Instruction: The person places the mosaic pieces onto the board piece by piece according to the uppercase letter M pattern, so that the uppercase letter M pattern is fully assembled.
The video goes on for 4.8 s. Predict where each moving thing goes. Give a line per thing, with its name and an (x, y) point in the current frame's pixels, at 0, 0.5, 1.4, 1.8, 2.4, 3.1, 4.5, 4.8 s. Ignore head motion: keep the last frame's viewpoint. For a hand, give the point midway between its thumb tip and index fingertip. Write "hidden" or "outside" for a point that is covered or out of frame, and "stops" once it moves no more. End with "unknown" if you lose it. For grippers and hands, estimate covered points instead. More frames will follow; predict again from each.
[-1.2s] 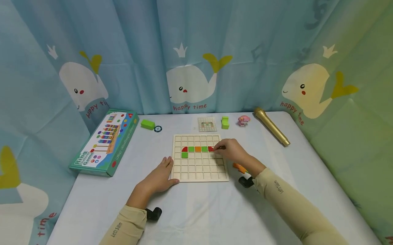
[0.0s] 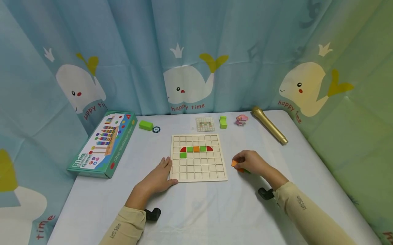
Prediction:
orange square mosaic tile: (234, 163) (231, 162) (202, 158) (192, 160) (183, 161) stops
right hand: (241, 164) (239, 160) (210, 157) (199, 159) (190, 161) (196, 161) (252, 168) (254, 169)

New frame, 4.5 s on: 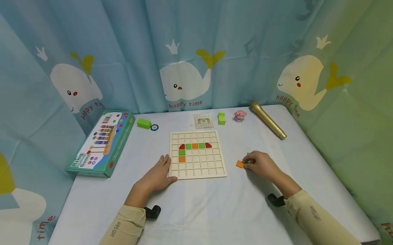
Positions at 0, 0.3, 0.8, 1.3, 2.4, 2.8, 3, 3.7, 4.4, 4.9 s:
green square mosaic tile: (246, 164) (246, 164) (245, 163) (235, 156) (207, 152) (200, 152) (198, 151) stops
right hand: (251, 164) (253, 164) (252, 163) (244, 155) (215, 151) (208, 149) (205, 149) (202, 151) (208, 150) (227, 151)

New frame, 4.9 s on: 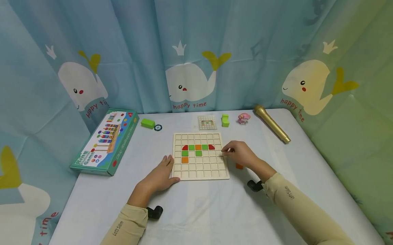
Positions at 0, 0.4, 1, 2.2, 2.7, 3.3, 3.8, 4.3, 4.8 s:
green square mosaic tile: (253, 159) (253, 159) (253, 159) (242, 156) (234, 154) (222, 153) (214, 153) stops
right hand: (230, 153) (247, 154) (258, 158) (251, 154) (243, 151) (231, 151) (222, 150) (219, 150) (219, 151)

